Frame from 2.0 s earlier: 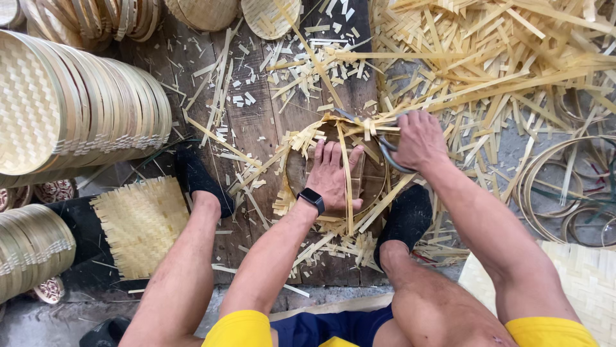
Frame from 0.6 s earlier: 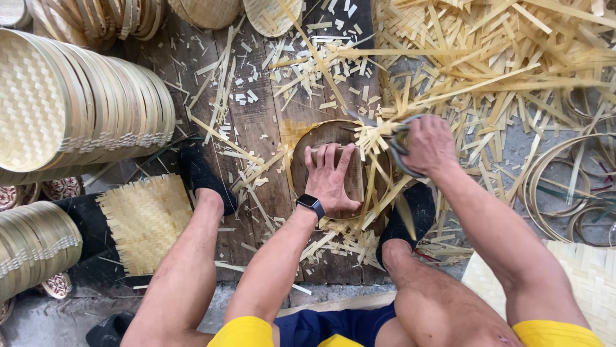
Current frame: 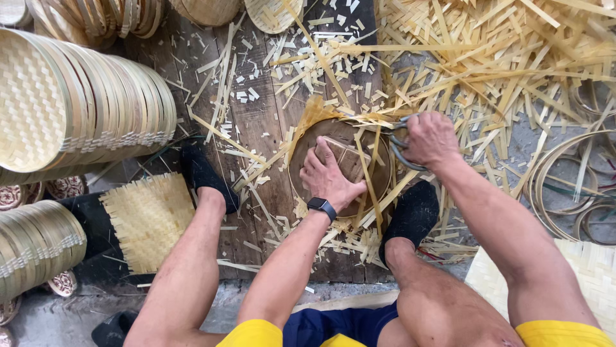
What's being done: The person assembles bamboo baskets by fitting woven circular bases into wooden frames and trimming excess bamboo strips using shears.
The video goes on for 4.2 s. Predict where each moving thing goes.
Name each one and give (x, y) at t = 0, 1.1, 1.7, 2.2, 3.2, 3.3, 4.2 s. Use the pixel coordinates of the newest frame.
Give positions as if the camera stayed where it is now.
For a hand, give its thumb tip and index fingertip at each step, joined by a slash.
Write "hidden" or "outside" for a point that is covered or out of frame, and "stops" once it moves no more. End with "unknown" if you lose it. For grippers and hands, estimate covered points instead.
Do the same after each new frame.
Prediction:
metal shears: (395, 140) (415, 151) (403, 142) (463, 84) (475, 114) stops
left hand: (364, 182)/(315, 135) (368, 186)/(329, 136) (353, 197)/(356, 153) (358, 201)/(357, 152) (348, 108)/(343, 105) (307, 122)/(304, 123) (289, 153)/(292, 156)
right hand: (406, 133)/(422, 127) (420, 141)/(435, 135) (413, 142)/(433, 128) (463, 109)/(482, 109) (402, 156)/(396, 161) (423, 139)/(409, 148) (389, 176)/(389, 179)

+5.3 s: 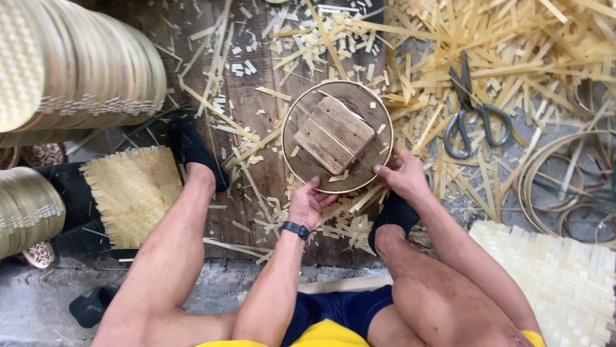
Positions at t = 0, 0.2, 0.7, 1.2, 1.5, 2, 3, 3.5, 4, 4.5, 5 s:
round wooden mold with block handle: (337, 136) (324, 125) (370, 113) (392, 153) (352, 128) (344, 126) (326, 121) stops
round woven bamboo basket: (337, 137) (321, 125) (358, 96) (313, 113) (251, 113) (321, 128) outside outside (19, 74) stops
square woven bamboo mat: (133, 195) (133, 195) (133, 195) (133, 195) (133, 195) (133, 195) (133, 195) (133, 195) (133, 195) (138, 207) outside
left hand: (315, 178)/(315, 176) (302, 164)/(292, 142) (330, 125)/(325, 101) (268, 102)/(270, 90) (172, 91)/(189, 97) (266, 87)/(273, 96) (30, 90)/(38, 76) (51, 115)/(45, 94) (145, 164)/(105, 146) (183, 211)/(182, 206) outside
right hand: (375, 167)/(383, 148) (355, 166)/(406, 104) (344, 144)/(397, 101) (413, 172)/(415, 127) (388, 153)/(366, 138) (381, 180)/(380, 173) (392, 166)/(392, 161) (392, 161)/(393, 156) (398, 157)/(399, 152) (406, 159)/(408, 155) (393, 150)/(396, 147)

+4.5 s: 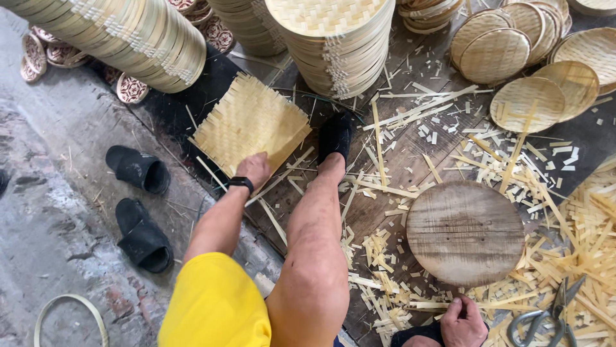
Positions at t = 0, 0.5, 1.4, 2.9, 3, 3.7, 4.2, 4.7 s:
square woven bamboo mat: (250, 130) (237, 100) (458, 229) (472, 238) stops
left hand: (266, 163)/(266, 158) (197, 117)/(202, 113) (405, 200)/(401, 194) (479, 325)/(491, 323) (482, 325)/(495, 325) (533, 258)/(544, 277) (566, 278)/(506, 324) (543, 272)/(504, 301)
right hand: (458, 299)/(460, 298) (458, 284)/(459, 284) (485, 278)/(491, 278) outside unknown

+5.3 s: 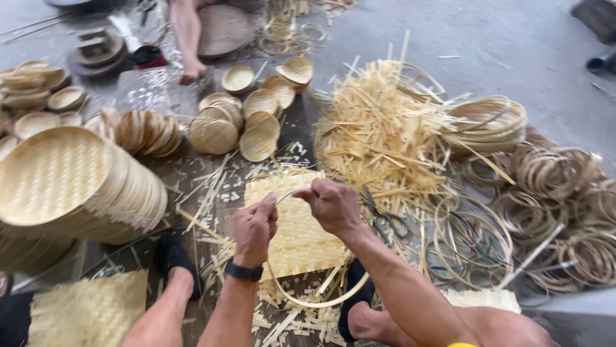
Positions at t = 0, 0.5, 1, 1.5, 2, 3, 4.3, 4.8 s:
thin bamboo hoop: (316, 249) (309, 231) (282, 202) (284, 221) (276, 222) (281, 227) (287, 237) (289, 236)
left hand: (270, 196)/(274, 219) (260, 202)/(267, 223) (212, 202)/(224, 219) (219, 200)/(223, 216) (236, 228)/(231, 225) (240, 239)/(235, 233) (278, 197)/(279, 197) (281, 196)/(280, 195)
right hand: (295, 193)/(322, 199) (318, 184)/(337, 197) (349, 177)/(332, 191) (337, 181)/(347, 204) (313, 215)/(316, 210) (319, 224)/(323, 220) (288, 273)/(271, 244) (267, 282)/(266, 255)

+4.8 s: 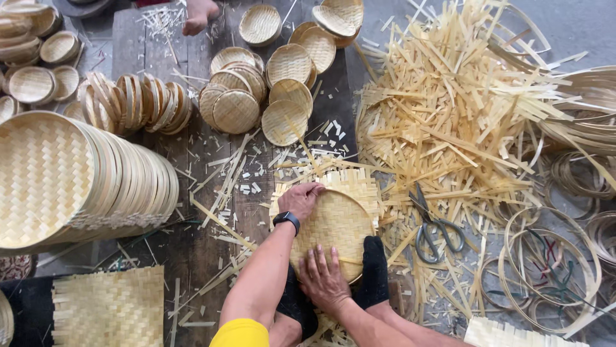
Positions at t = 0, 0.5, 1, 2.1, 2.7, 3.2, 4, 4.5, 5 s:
metal shears: (430, 225) (430, 225) (430, 225) (430, 225) (430, 225) (430, 225) (430, 225) (403, 216) (400, 231)
round wooden mold with block handle: hidden hidden hidden hidden hidden hidden (330, 234) (308, 231) (305, 224)
square woven bamboo mat: (329, 227) (330, 229) (325, 230) (325, 229) (324, 236) (324, 222) (327, 230) (306, 229) (303, 223)
thin bamboo hoop: (329, 238) (330, 239) (325, 231) (325, 229) (324, 237) (324, 223) hidden hidden hidden
left hand: (321, 187)/(320, 185) (323, 188)/(324, 184) (323, 181)/(319, 187) (296, 181)/(292, 183) (287, 197)/(285, 204) (267, 229)/(266, 234) (263, 217)/(277, 218) (335, 261)/(306, 207) (326, 253)/(310, 204)
right hand: (302, 285)/(302, 257) (307, 274)/(307, 259) (333, 184)/(331, 182) (307, 176)/(315, 182) (365, 201)/(369, 193) (426, 253)/(431, 251) (387, 212)/(375, 217) (399, 239)/(415, 225) (402, 255)/(411, 247)

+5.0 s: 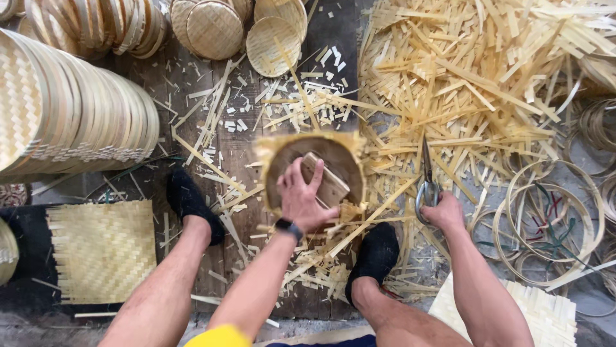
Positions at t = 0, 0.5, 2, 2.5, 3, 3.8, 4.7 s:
metal shears: (426, 183) (432, 192) (394, 175) (378, 174) (388, 157) (383, 173) (391, 183)
round wooden mold with block handle: (315, 178) (328, 175) (331, 185) (330, 188) (335, 186) (329, 192) (325, 191)
square woven bamboo mat: (313, 176) (330, 172) (331, 185) (330, 188) (335, 186) (329, 192) (325, 191)
left hand: (337, 209)/(321, 158) (342, 219)/(342, 164) (334, 215)/(335, 157) (325, 220)/(343, 163) (361, 202)/(315, 159) (336, 223)/(333, 163) (346, 213)/(309, 164)
right hand: (425, 210)/(436, 201) (415, 208)/(429, 215) (396, 179)/(412, 172) (394, 173)/(403, 169) (403, 165)/(403, 160) (392, 178)/(403, 166) (388, 182)/(402, 172)

